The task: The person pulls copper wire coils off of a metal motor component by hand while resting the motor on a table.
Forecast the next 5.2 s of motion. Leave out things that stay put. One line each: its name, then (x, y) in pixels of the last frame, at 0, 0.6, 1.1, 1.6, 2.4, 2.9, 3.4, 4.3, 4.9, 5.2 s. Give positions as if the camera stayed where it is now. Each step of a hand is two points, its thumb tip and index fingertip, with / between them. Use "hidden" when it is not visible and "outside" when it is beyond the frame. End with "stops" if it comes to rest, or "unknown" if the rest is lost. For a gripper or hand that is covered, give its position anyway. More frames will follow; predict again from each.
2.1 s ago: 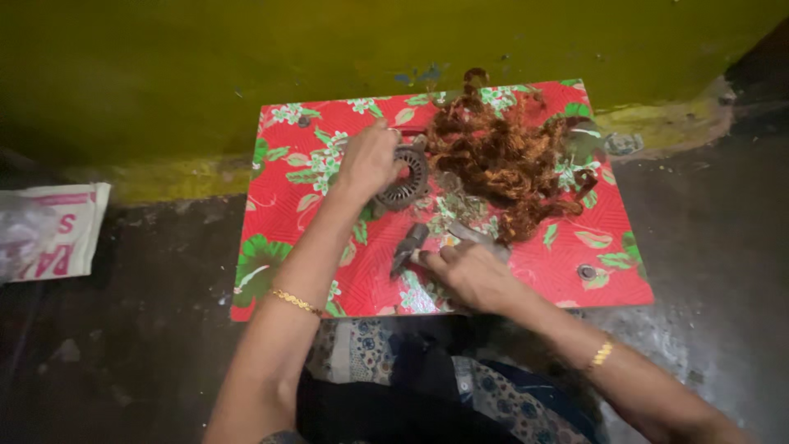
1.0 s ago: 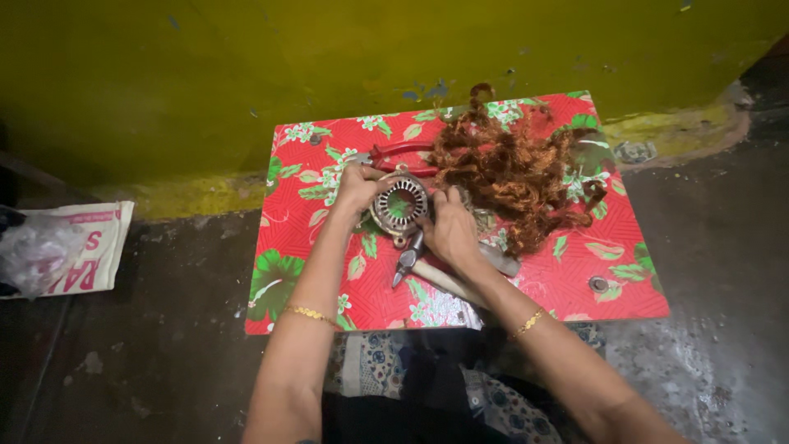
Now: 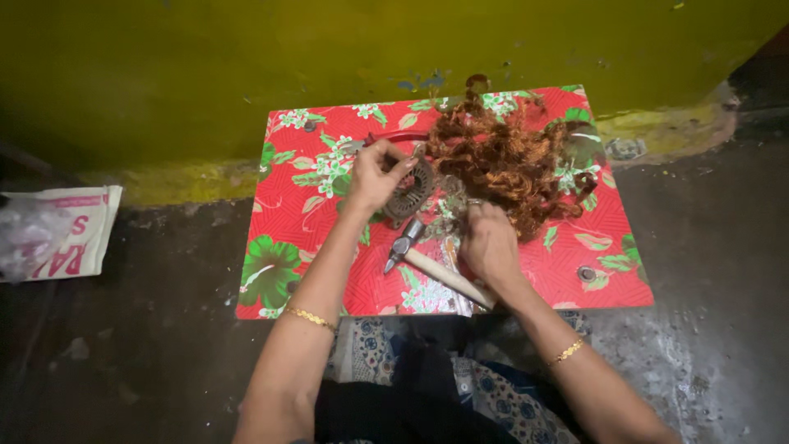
round metal motor stator: (409, 189) (423, 191) (426, 198) (424, 191) (423, 195) (421, 197) (417, 199) stops
grey metal knife-like tool: (469, 216) (437, 210) (433, 210) hidden hidden hidden hidden hidden hidden hidden
left hand: (414, 161)/(405, 160) (408, 182)/(406, 166) (426, 180)/(421, 177) (432, 176)/(428, 163) (440, 167)/(434, 163) (437, 169)/(428, 164) (436, 167)/(423, 165) (435, 167)/(417, 167) (433, 166)/(421, 169) (436, 156)/(429, 157)
right hand: (472, 225)/(471, 216) (441, 214)/(438, 197) (431, 216)/(432, 201) (428, 207)/(431, 194) (430, 213)/(421, 190) (441, 217)/(421, 201) (436, 215)/(420, 196) (441, 221)/(423, 200) (456, 229)/(435, 192) (436, 231)/(424, 206)

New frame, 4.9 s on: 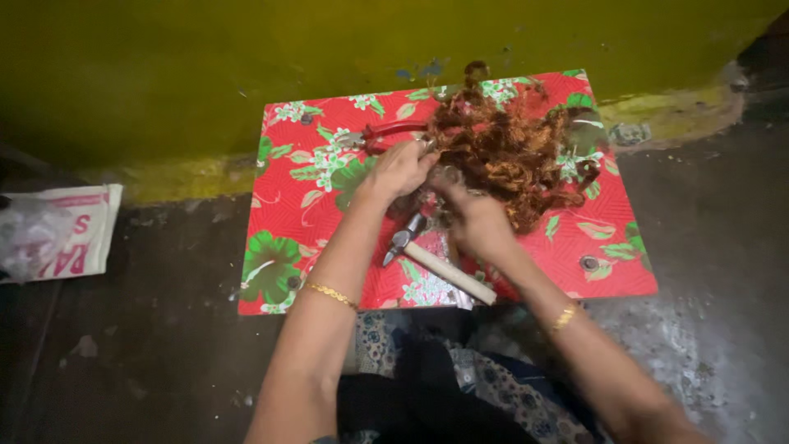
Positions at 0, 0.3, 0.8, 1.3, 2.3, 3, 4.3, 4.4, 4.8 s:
left hand: (435, 156)/(423, 160) (438, 146)/(431, 148) (439, 144)/(425, 162) (445, 144)/(429, 160) (435, 139)/(427, 154) stops
right hand: (458, 218)/(437, 182) (439, 221)/(427, 197) (427, 195)/(422, 191) (424, 200)/(416, 201) (421, 203)/(414, 204) (426, 190)/(424, 197) stops

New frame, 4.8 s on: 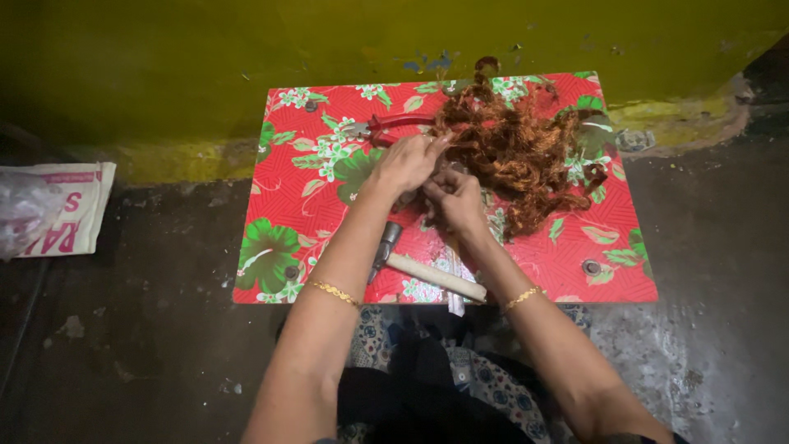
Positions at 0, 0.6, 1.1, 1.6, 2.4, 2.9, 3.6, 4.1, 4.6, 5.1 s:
round metal motor stator: (419, 189) (419, 189) (421, 187) (420, 192) (422, 186) (426, 185) (422, 184) (415, 187) (420, 193) (432, 170)
grey metal knife-like tool: hidden hidden hidden hidden hidden hidden hidden hidden (433, 197) (461, 179)
left hand: (446, 138)/(421, 161) (447, 136)/(426, 157) (444, 137)/(424, 158) (447, 148)/(431, 160) (445, 143)/(432, 150) (446, 142)/(427, 156) (443, 138)/(422, 157) (440, 143)/(419, 157) (446, 156)/(426, 158) (425, 143)/(425, 138)
right hand: (425, 182)/(425, 190) (429, 186)/(431, 172) (432, 195)/(437, 179) (430, 190)/(429, 170) (428, 198)/(428, 194) (436, 205)/(434, 196) (437, 210)/(434, 195) (415, 201)/(417, 198) (440, 216)/(431, 193) (468, 188)/(467, 165)

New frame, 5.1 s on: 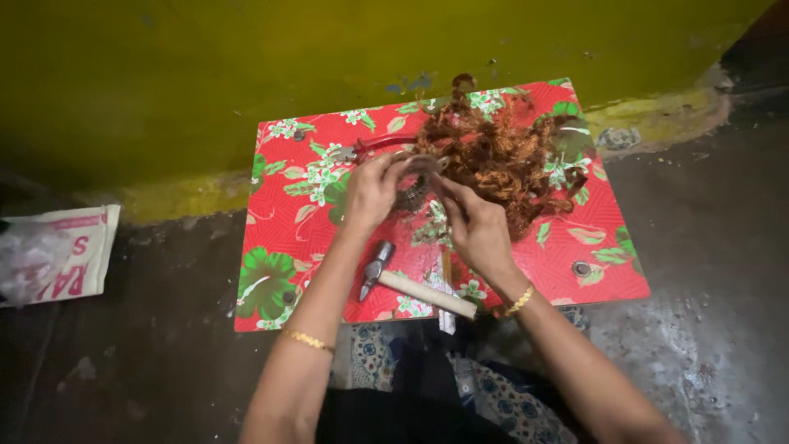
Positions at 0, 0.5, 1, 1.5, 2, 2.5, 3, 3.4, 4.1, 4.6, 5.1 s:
grey metal knife-like tool: (439, 192) (437, 216) (434, 196) (433, 187) (432, 195) (430, 203) hidden hidden hidden (428, 200) hidden
left hand: (403, 160)/(404, 155) (418, 180)/(404, 154) (436, 153)/(429, 148) (441, 153)/(435, 147) stops
right hand: (447, 200)/(444, 178) (440, 226)/(435, 211) (438, 208)/(436, 188) (429, 196)/(431, 180) (429, 200)/(427, 190) (436, 219)/(428, 192) (424, 209)/(427, 200) (422, 209)/(424, 204) (423, 203)/(416, 185) (428, 203)/(420, 183) (425, 201)/(428, 190)

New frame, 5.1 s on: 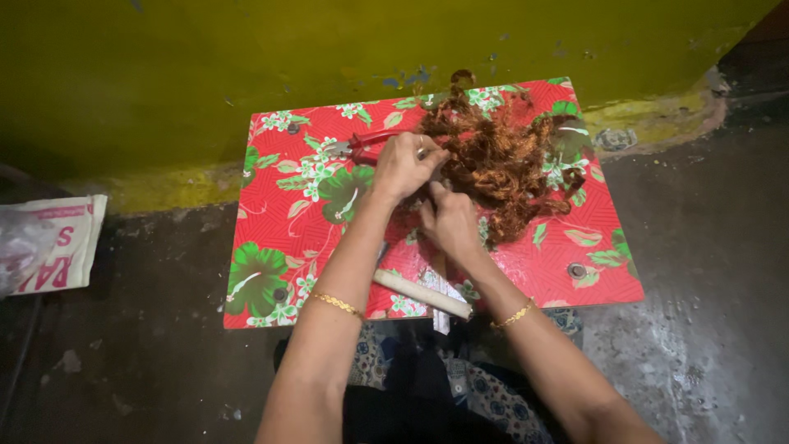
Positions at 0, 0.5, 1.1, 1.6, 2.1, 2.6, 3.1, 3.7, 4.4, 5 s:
grey metal knife-like tool: hidden hidden hidden hidden hidden hidden (434, 208) (432, 205) (422, 197) hidden
left hand: (445, 154)/(437, 150) (445, 152)/(438, 149) (445, 153)/(438, 148) (448, 154)/(440, 149) (444, 152)/(438, 148) (452, 153)/(445, 149) (440, 156)/(432, 150) (428, 165)/(415, 150) (424, 164)/(416, 156) (424, 165)/(414, 158)
right hand: (427, 202)/(429, 191) (424, 206)/(428, 199) (425, 205)/(426, 197) (436, 219)/(423, 202) (421, 207)/(425, 199) (437, 215)/(425, 192) (447, 226)/(433, 201) (446, 221)/(437, 197) (424, 208)/(425, 193) (417, 206)/(425, 203)

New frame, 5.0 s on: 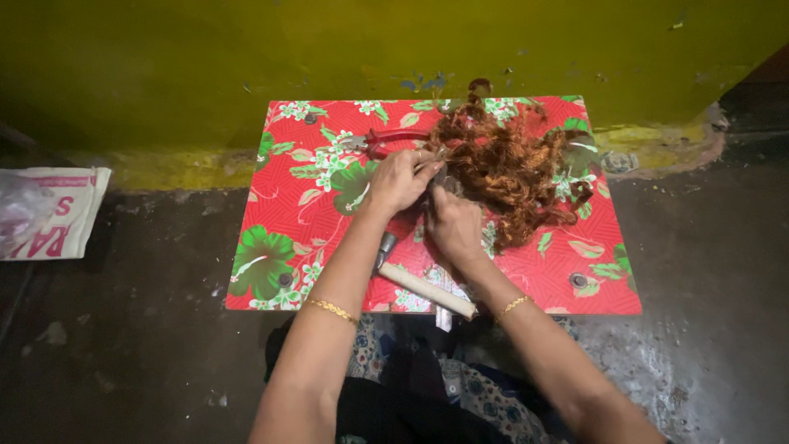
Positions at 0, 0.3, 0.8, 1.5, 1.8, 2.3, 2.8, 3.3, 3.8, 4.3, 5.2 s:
right hand: (429, 204)/(436, 202) (430, 217)/(433, 202) (435, 213)/(431, 201) (434, 214)/(433, 202) (437, 220)/(435, 205) (424, 209)/(427, 209) (454, 232)/(435, 190) (427, 214)/(427, 201) (434, 199)/(431, 182) (426, 216)/(427, 202) (439, 219)/(431, 203)

